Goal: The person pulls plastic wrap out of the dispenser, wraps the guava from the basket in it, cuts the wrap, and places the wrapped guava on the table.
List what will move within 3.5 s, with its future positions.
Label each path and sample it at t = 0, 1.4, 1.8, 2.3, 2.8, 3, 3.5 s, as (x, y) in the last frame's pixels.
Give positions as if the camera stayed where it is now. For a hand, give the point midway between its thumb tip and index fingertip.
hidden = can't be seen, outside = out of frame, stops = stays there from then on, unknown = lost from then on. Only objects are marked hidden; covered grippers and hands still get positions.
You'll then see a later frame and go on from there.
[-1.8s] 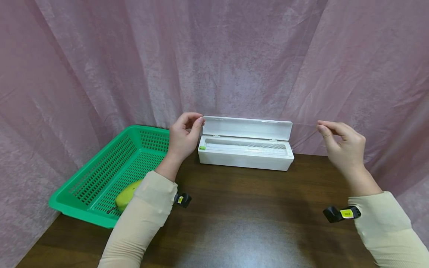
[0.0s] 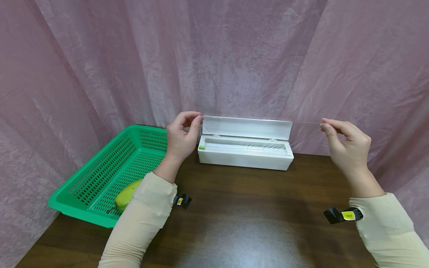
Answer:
right hand: (322, 122) (326, 120) (326, 120) (327, 120) (329, 119) (329, 119) (333, 120)

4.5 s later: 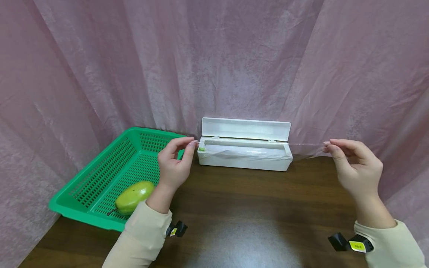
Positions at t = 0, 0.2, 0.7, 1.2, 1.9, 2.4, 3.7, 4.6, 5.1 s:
clear plastic wrap sheet: (255, 150) (254, 156) (253, 163) (252, 170) (248, 178) (247, 182) (245, 192) stops
left hand: (192, 142) (191, 145) (192, 155) (195, 163) (201, 175) (204, 180) (206, 209) (193, 193) (181, 184)
right hand: (327, 143) (323, 149) (316, 167) (310, 172) (300, 186) (297, 194) (291, 214) stops

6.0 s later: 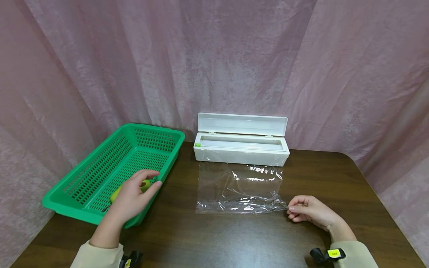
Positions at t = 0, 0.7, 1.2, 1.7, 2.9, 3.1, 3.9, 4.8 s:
green guava: (127, 191) (127, 191) (127, 191) (136, 188) (138, 191) (137, 191) (139, 186) (137, 179)
left hand: (160, 178) (148, 177) (140, 178) (139, 186) (138, 191) (138, 191) (138, 185) (136, 177)

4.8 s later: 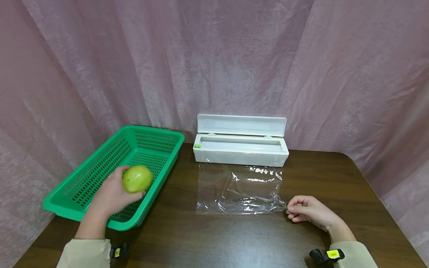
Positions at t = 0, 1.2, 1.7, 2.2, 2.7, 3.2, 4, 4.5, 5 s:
green guava: (137, 180) (135, 172) (140, 172) (145, 172) (148, 171) (156, 171) (168, 171) (176, 171) (182, 171)
left hand: (136, 178) (134, 171) (139, 171) (144, 171) (148, 170) (155, 170) (168, 171) (175, 171) (180, 171)

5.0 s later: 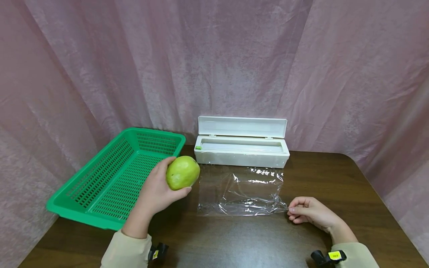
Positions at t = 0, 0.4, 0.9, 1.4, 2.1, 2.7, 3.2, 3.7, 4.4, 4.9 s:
green guava: (183, 173) (189, 173) (197, 173) (206, 173) (213, 173) (219, 174) (223, 174) (228, 176) (235, 177) (241, 177)
left hand: (181, 173) (187, 173) (196, 173) (204, 172) (212, 173) (217, 174) (219, 174) (225, 176) (233, 177) (238, 177)

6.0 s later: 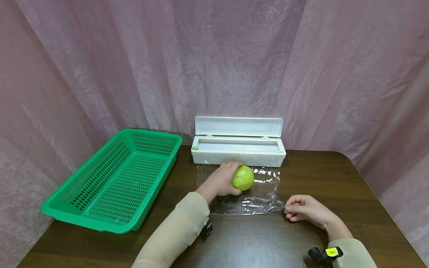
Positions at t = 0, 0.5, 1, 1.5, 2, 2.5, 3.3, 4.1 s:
left hand: (240, 178) (241, 177) (241, 175) (239, 175) (236, 175) (230, 176) (223, 178) (213, 182)

